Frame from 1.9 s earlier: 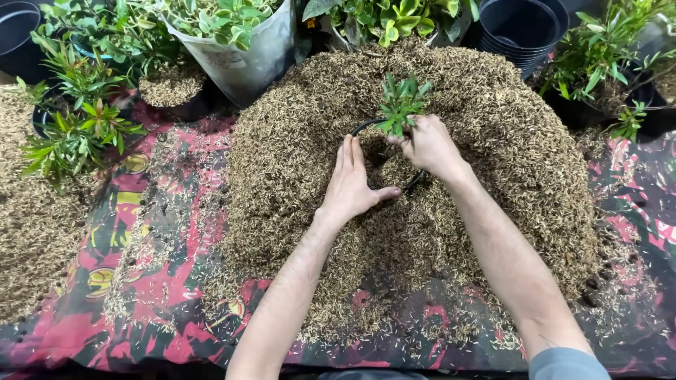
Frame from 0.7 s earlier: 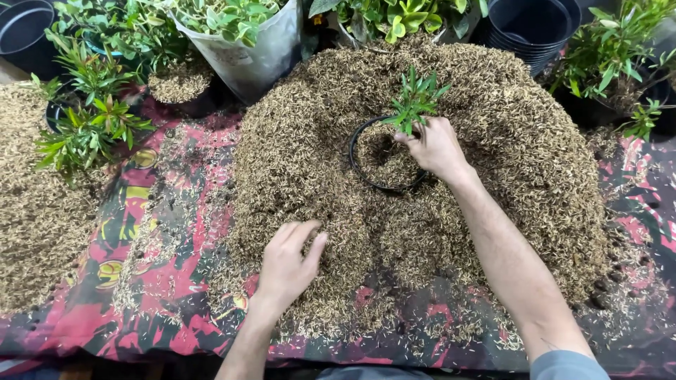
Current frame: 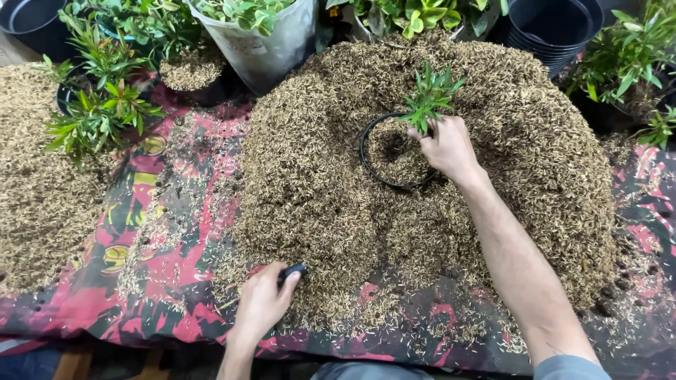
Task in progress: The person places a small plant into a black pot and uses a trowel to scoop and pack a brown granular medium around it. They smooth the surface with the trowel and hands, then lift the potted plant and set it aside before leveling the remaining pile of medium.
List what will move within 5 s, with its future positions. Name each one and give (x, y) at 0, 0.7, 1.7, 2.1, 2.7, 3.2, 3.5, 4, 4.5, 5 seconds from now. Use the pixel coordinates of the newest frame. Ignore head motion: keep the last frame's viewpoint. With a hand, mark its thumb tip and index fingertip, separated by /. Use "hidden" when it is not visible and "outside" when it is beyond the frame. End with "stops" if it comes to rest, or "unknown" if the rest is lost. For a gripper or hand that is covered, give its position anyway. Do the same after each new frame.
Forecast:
small green leafy plant: (431, 100) (437, 104) (435, 103) (435, 103) (436, 102) (439, 103) (439, 103) (439, 103) (434, 102) (412, 104)
black hand trowel: (296, 270) (321, 259) (349, 169) (359, 154) (366, 139) (373, 117) (377, 113) (378, 114) (363, 122) (354, 132)
left hand: (294, 276)/(291, 276) (301, 278)/(292, 281) (331, 188)/(317, 190) (337, 167)/(319, 167) (342, 153)/(321, 150) (346, 134)/(333, 123) (350, 123)/(344, 110) (353, 121)/(347, 108) (334, 137)/(323, 129) (327, 147)/(313, 142)
right hand: (412, 133)/(414, 142) (414, 133)/(422, 145) (408, 141)/(429, 151) (406, 141)/(429, 150) (408, 135)/(430, 148) (408, 134)/(428, 147) (408, 133)/(427, 149) (410, 134)/(419, 134) (407, 138)/(422, 145) (405, 139)/(416, 146)

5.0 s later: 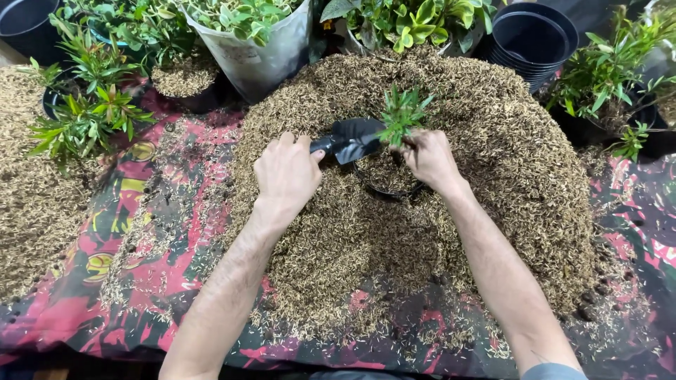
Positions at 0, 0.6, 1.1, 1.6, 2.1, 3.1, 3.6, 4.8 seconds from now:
small green leafy plant: (402, 116) (391, 123) (411, 120) (393, 127) (378, 129) (386, 118) (388, 109) (404, 126)
black hand trowel: (346, 141) (354, 145) (352, 133) (348, 140) (342, 142) (341, 149) (339, 154) (322, 310)
left hand: (320, 156)/(306, 150) (338, 159)/(326, 149) (326, 151)/(314, 141) (325, 157)/(314, 148) (320, 159)/(308, 155) (316, 167)/(305, 159) (313, 174)/(302, 168) (282, 323)/(277, 318)
right hand: (396, 149)/(406, 156) (401, 150)/(403, 153) (383, 159)/(408, 164) (374, 165)/(396, 163) (387, 163)/(395, 161) (381, 160)/(390, 162) (386, 163)/(390, 152) (409, 157)/(409, 157)

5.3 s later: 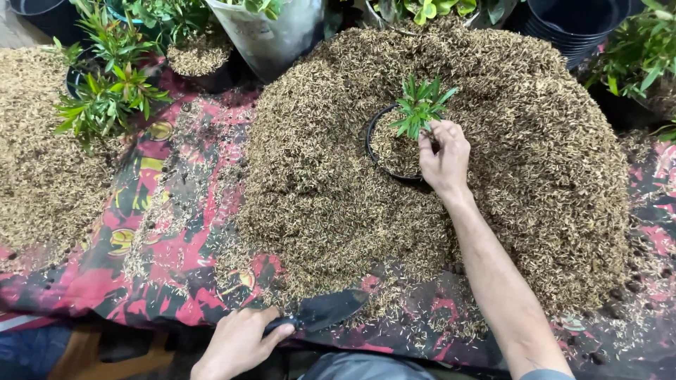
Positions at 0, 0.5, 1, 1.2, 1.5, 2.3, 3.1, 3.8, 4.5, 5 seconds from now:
black hand trowel: (319, 312) (323, 274) (328, 259) (330, 253) (333, 237) (354, 159) (365, 123) (340, 129) (314, 289) (298, 246)
left hand: (291, 327)/(273, 326) (299, 279)/(279, 282) (303, 265)/(286, 265) (306, 258)/(287, 260) (306, 244)/(287, 248) (333, 166)/(311, 165) (351, 146)/(332, 140) (310, 163)/(294, 164) (287, 301)/(273, 305) (274, 243)/(262, 248)
right hand: (423, 139)/(424, 132) (434, 124)/(431, 135) (435, 127)/(428, 118) (435, 127)/(429, 120) (435, 126)/(429, 122) (435, 123)/(428, 121) (433, 122)/(426, 121) (446, 147)/(452, 129) (458, 142)/(447, 139) (453, 137)/(448, 131)

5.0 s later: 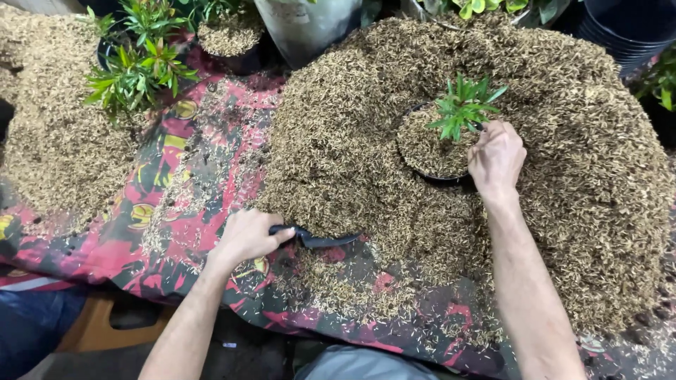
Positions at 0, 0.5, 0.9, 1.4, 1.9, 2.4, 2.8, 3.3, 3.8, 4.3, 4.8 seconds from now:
black hand trowel: (315, 239) (315, 235) (319, 231) (333, 209) (369, 155) (389, 132) (394, 122) (405, 99) (411, 90) (381, 112) (321, 269)
left hand: (292, 233)/(279, 237) (292, 231)/(277, 234) (292, 230)/(278, 232) (302, 207)/(287, 210) (340, 158)/(322, 160) (368, 131)/(349, 129) (378, 131)/(359, 123) (384, 119)/(365, 111) (385, 112)/(366, 102) (349, 142)/(325, 143) (289, 276)/(280, 280)
right hand: (484, 141)/(479, 135) (487, 150)/(479, 142) (484, 153)/(475, 146) (487, 153)/(477, 143) (484, 154)/(478, 142) (482, 150)/(473, 142) (478, 154)/(474, 140) (482, 149)/(474, 138) (479, 155)/(472, 143) (481, 147)/(473, 133) (493, 157)/(485, 127)

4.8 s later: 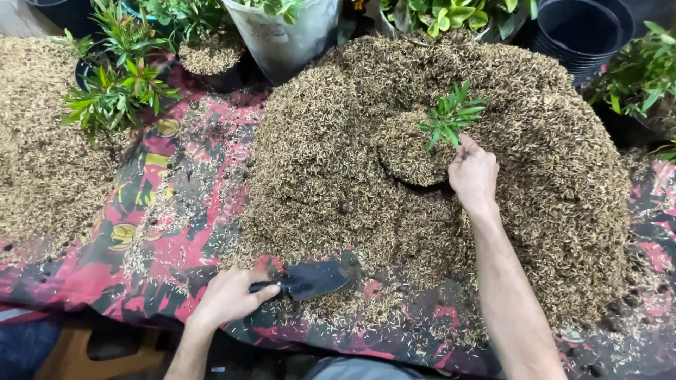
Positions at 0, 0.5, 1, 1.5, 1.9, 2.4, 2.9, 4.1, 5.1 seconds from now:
black hand trowel: (309, 280) (319, 246) (327, 247) (326, 238) (324, 218) (343, 167) (361, 145) (392, 105) (344, 133)
left hand: (277, 288)/(269, 294) (298, 251)/(289, 257) (305, 250)/(293, 257) (299, 243)/(286, 250) (298, 225)/(285, 230) (316, 174)/(301, 179) (339, 147)/(322, 150) (373, 122)/(358, 110) (314, 161)/(294, 160)
right hand: (467, 162)/(458, 135) (456, 157)/(446, 144) (457, 163)/(448, 146) (456, 163)/(448, 147) (456, 162)/(448, 145) (451, 167)/(449, 158) (455, 162)/(448, 151) (452, 165)/(449, 147) (449, 167)/(449, 155)

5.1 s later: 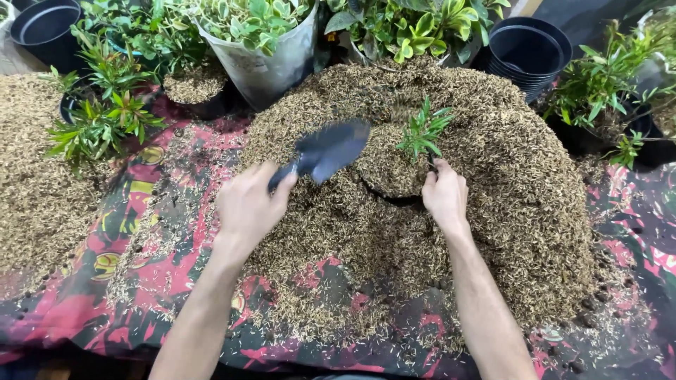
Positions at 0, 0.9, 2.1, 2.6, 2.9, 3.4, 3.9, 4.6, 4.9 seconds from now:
black hand trowel: (323, 152) (308, 261) (322, 248) (310, 246) (308, 217) (329, 162) (349, 143) (359, 137) (359, 132)
left hand: (296, 179)/(277, 179) (285, 271)/(278, 271) (306, 253)/(296, 258) (290, 254)/(283, 257) (286, 224)/(275, 226) (310, 166)/(298, 170) (331, 141)/(319, 144) (345, 134)/(331, 132) (345, 130)/(333, 122)
right hand: (424, 179)/(423, 168) (436, 164)/(431, 164) (434, 167)/(428, 163) (434, 167)/(426, 163) (434, 168)/(428, 163) (429, 175)/(429, 170) stops

